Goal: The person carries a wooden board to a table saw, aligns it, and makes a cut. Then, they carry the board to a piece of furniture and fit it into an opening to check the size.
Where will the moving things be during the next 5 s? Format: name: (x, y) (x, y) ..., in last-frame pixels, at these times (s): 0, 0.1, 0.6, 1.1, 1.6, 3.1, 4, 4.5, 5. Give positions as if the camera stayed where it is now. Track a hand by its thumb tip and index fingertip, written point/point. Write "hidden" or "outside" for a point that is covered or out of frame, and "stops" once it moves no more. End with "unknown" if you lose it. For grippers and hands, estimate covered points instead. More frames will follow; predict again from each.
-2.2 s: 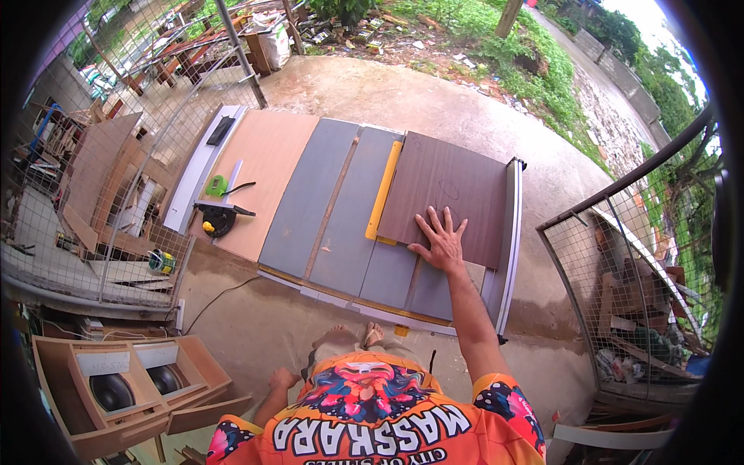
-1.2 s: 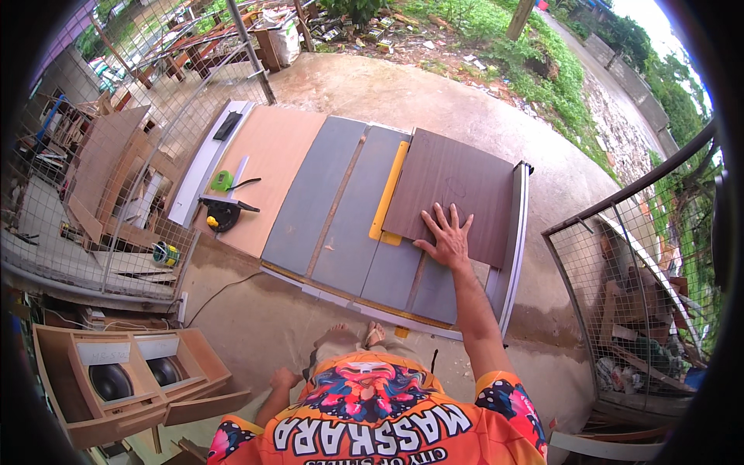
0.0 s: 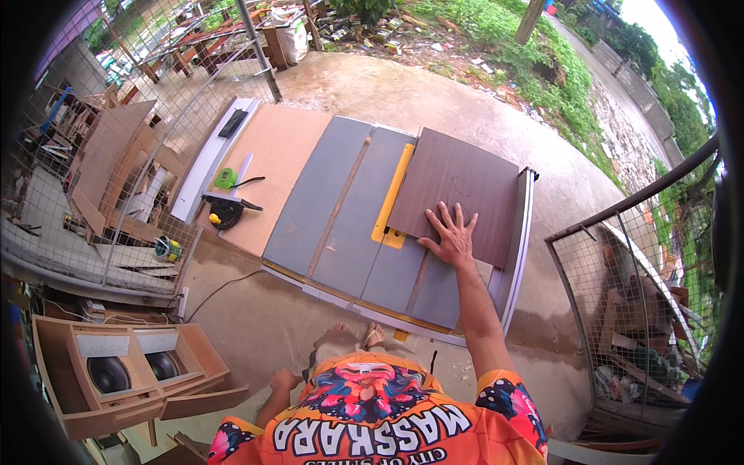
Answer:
dark brown wood-grain board: (457, 193) (457, 193) (457, 190) (458, 188) hidden hidden (461, 179) stops

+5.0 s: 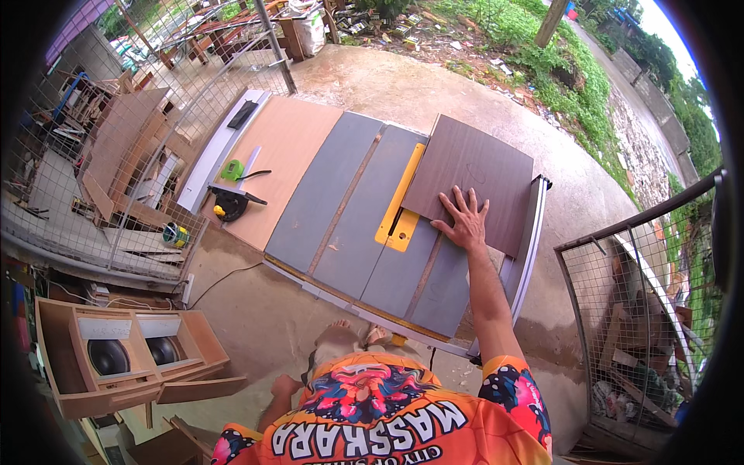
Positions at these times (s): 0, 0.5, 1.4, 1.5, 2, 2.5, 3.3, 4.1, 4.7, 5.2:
dark brown wood-grain board: (472, 180) hidden hidden hidden (474, 176) (479, 168) (482, 154) (515, 99) (224, 376) (194, 404)

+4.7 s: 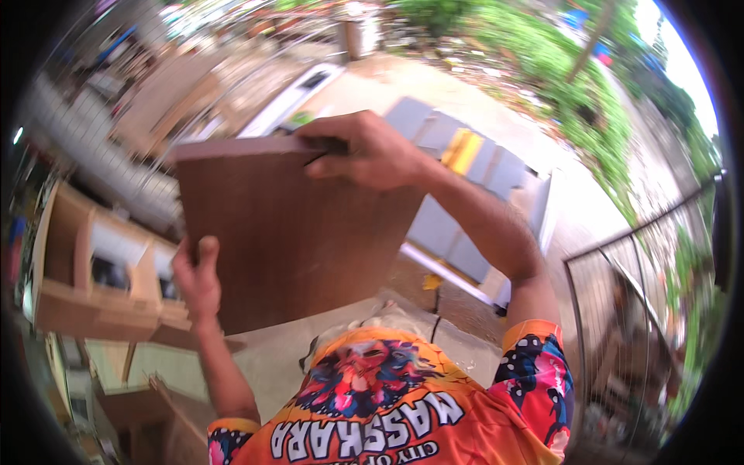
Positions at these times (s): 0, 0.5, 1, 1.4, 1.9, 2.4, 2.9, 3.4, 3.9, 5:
dark brown wood-grain board: (296, 227) (219, 294) (208, 292) (223, 359) (252, 400) (258, 365) (262, 332) (252, 343) (253, 349) (265, 362)
thin wooden offcut strip: (460, 142) (460, 142) (460, 142) (460, 142) (460, 142) (460, 142) (460, 142) (470, 149) (469, 153) (377, 140)
left hand: (206, 241)/(206, 227) (154, 293)/(168, 302) (150, 295)/(163, 305) (192, 376)/(197, 389) (236, 416)/(239, 432) (248, 385)/(246, 401) (251, 351)/(243, 366) (246, 366)/(236, 378) (252, 371)/(245, 384) (271, 390)/(268, 402)
right hand: (313, 175)/(306, 141) (191, 219)/(175, 186) (293, 277)/(299, 266) (360, 239)/(368, 241) (358, 243)/(367, 240) (314, 287)/(313, 286) (453, 121)/(450, 119) (476, 130)/(486, 140) (475, 135)/(480, 138) (385, 171)/(382, 180)

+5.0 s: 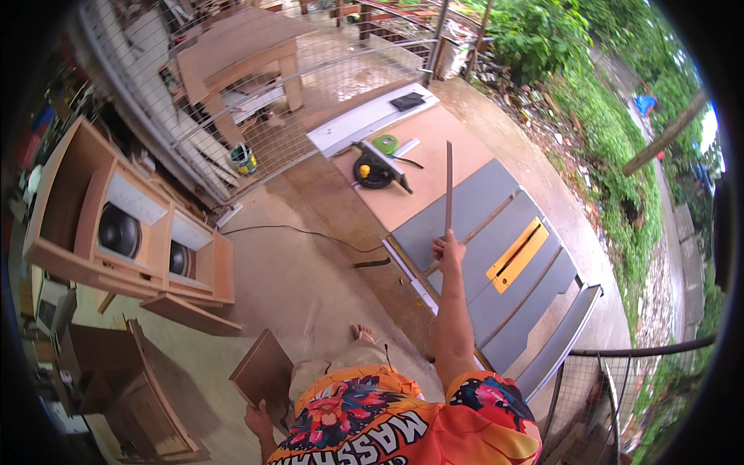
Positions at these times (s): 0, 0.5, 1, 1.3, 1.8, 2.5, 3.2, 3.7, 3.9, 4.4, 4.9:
dark brown wood-grain board: (264, 372) (246, 407) (175, 437) (157, 437) (150, 444) (108, 447) (92, 434) (91, 434) (98, 442) (116, 438) (131, 418)
left hand: (263, 401)/(256, 409) (248, 423)/(244, 427) (180, 440)/(172, 438) (155, 444)/(145, 442) (130, 454)/(121, 451) outside (102, 457)/(105, 456) (113, 454)/(118, 451) (114, 462)/(118, 459) (118, 450)/(123, 452) (141, 440)/(144, 439)
right hand: (450, 231)/(443, 239) (285, 295)/(294, 304) (204, 347)/(213, 343) (142, 388)/(161, 392) (162, 427)/(179, 420) (97, 416)/(103, 414) (90, 420)/(88, 414) unknown

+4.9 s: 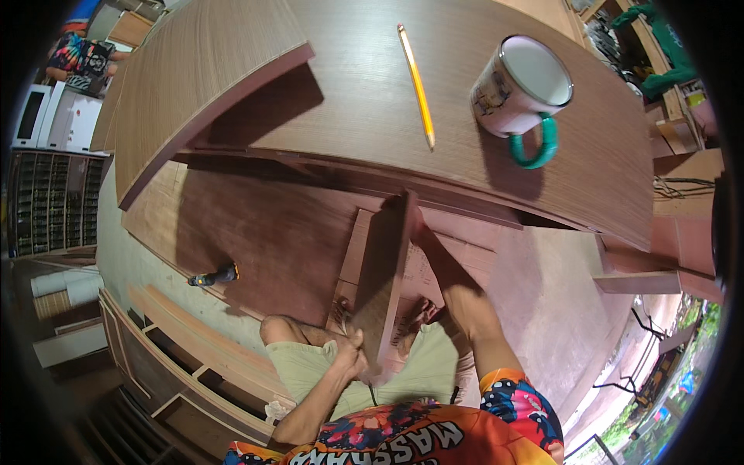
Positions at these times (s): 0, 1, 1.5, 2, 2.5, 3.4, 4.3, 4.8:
dark brown wood-grain board: (386, 282) (381, 251) (391, 241) (387, 187) (379, 176) (398, 164) stops
left hand: (360, 331)/(369, 329) (421, 296)/(430, 297) (371, 226)/(368, 220) (366, 192)/(358, 181) (362, 182)/(350, 178) (367, 179)/(345, 176) (364, 178)/(327, 170) (361, 178)/(332, 169)
right hand: (400, 190)/(379, 206) (377, 285)/(386, 248) (396, 257)/(407, 245) (392, 213)/(395, 195) (392, 186)/(394, 169) (442, 187)/(473, 173) stops

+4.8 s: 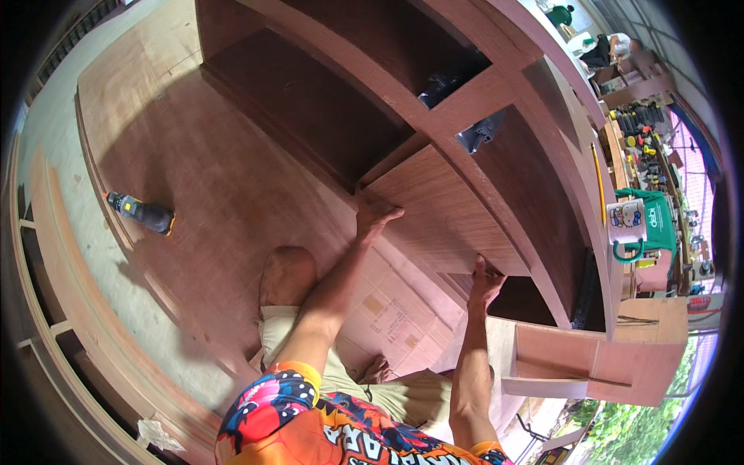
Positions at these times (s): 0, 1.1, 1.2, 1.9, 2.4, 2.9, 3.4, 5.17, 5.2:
dark brown wood-grain board: (442, 215) (433, 220) (427, 214) (417, 207) (430, 210) (450, 215) (449, 213) (441, 217) (443, 218)
left hand: (401, 211)/(366, 184) (399, 204)/(357, 171) (390, 197)/(349, 161) (383, 195)/(352, 151) (399, 210)/(365, 156) (412, 209)/(373, 158) (407, 207)/(371, 155) (418, 200)/(371, 152) (421, 198)/(375, 150)
right hand: (479, 258)/(500, 258) (462, 260)/(477, 263) (458, 252)/(468, 254) (448, 251)/(458, 257) (450, 259)/(467, 260) (461, 258)/(471, 256) (457, 258)/(463, 258) (407, 269)/(408, 244) (415, 269)/(414, 243)

